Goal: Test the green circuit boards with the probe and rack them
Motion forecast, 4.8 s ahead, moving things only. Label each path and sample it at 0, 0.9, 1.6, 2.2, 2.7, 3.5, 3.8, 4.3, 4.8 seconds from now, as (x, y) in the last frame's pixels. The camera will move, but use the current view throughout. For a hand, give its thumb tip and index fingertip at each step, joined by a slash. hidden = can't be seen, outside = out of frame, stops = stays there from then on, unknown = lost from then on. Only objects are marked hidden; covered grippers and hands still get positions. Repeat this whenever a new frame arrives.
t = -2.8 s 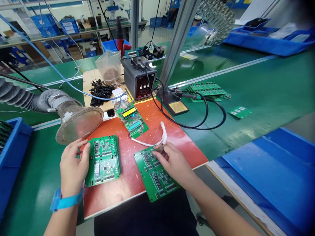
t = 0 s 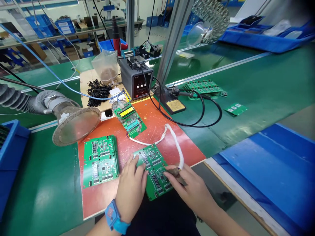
green circuit board: (154, 171) (154, 171) (154, 171) (154, 171) (154, 171) (154, 171) (156, 171) (97, 169) (98, 166)
test probe with white cable: (176, 172) (175, 172) (174, 171) (175, 171) (175, 171) (176, 171) (188, 152) (159, 145) (158, 148)
left hand: (145, 172)/(146, 165) (145, 172)/(146, 165) (136, 162)/(139, 150) (147, 164)/(140, 153) (147, 163)/(140, 155) (148, 163)/(140, 154) (150, 166)/(141, 157) (89, 143)/(90, 141) (91, 142)/(85, 140)
right hand: (167, 173)/(166, 170) (168, 174)/(166, 169) (168, 173)/(165, 169) (168, 173)/(165, 170) (168, 173)/(165, 170) (169, 173)/(167, 170) (174, 153)/(172, 151) (154, 148)/(154, 151) (153, 151)/(153, 152)

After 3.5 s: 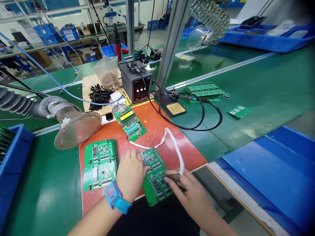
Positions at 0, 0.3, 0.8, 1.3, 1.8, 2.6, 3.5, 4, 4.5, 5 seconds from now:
green circuit board: (155, 175) (155, 176) (98, 173) (99, 170) (97, 168) stops
test probe with white cable: (175, 176) (187, 157) (158, 150) stops
left hand: (148, 167)/(140, 159) (149, 171)/(141, 161) (90, 148)/(91, 145) (92, 146)/(87, 144) (90, 141)/(87, 140) (138, 96)/(125, 82) (144, 192)/(145, 161) (150, 187)/(146, 168) (154, 192)/(145, 163) (154, 191)/(146, 164)
right hand: (168, 178)/(166, 175) (173, 158)/(171, 156) (153, 152)/(154, 155) (152, 155)/(153, 156) (152, 156)/(152, 156) (152, 155)/(151, 155) (152, 155)/(152, 156) (152, 155)/(151, 155) (151, 155)/(152, 156) (152, 155)/(151, 153)

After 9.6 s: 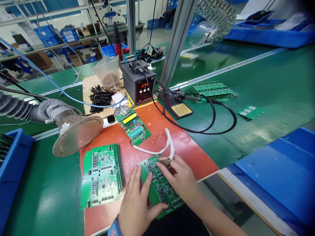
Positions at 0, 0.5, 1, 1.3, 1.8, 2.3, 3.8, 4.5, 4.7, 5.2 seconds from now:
green circuit board: (160, 184) (160, 184) (160, 184) (160, 184) (160, 184) (160, 184) (160, 184) (160, 184) (161, 187) (141, 206)
test probe with white cable: (166, 162) (167, 162) (167, 162) (185, 172) (187, 190) (184, 190) (184, 191) (184, 191) (184, 192) (179, 158)
left hand: (161, 202)/(152, 173) (161, 204)/(152, 174) (162, 204)/(152, 174) (163, 204)/(152, 174) (163, 204)/(153, 174) (163, 204)/(152, 174) (149, 189)/(142, 172) (149, 189)/(144, 171) (149, 190)/(145, 171) (123, 207)/(109, 182)
right hand: (159, 163)/(158, 163) (160, 163)/(159, 163) (159, 163)/(159, 162) (172, 173)/(171, 170) (178, 190)/(175, 185) (175, 191)/(173, 185) (175, 192)/(174, 189) (175, 192)/(174, 189) (175, 191)/(173, 188) (171, 162)/(169, 164)

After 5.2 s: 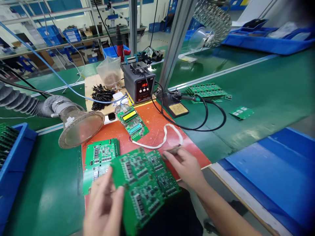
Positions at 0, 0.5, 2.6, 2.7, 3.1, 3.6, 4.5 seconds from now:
green circuit board: (138, 189) (101, 170) (100, 164) stops
test probe with white cable: (174, 150) (163, 152) (161, 152) (161, 152) (160, 152) (160, 152) (178, 172)
left hand: (122, 188)/(110, 167) (85, 165)/(80, 155) unknown
right hand: (167, 153)/(165, 155) (158, 153)/(158, 157) (155, 155)/(155, 155) (155, 155)/(155, 154) (155, 155)/(155, 154) (156, 154)/(154, 155) (171, 174)/(168, 172)

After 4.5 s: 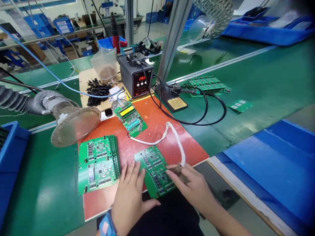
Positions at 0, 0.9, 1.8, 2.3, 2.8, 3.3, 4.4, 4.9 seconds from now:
green circuit board: (155, 172) (155, 172) (155, 172) (155, 172) (155, 172) (155, 172) (96, 170) (91, 168)
test probe with white cable: (177, 169) (174, 172) (173, 172) (173, 171) (173, 171) (174, 170) (122, 139) (122, 139)
left hand: (158, 203)/(146, 170) (157, 200)/(146, 169) (155, 199)/(145, 168) (155, 200)/(145, 168) (172, 201)/(149, 156) (172, 203)/(152, 152) (94, 206)/(95, 144) (78, 169)/(70, 148)
right hand: (170, 171)/(167, 170) (168, 172)/(165, 170) (167, 173)/(165, 170) (167, 173)/(165, 170) (167, 172)/(164, 170) (168, 171)/(165, 169) (74, 100)/(86, 104) unknown

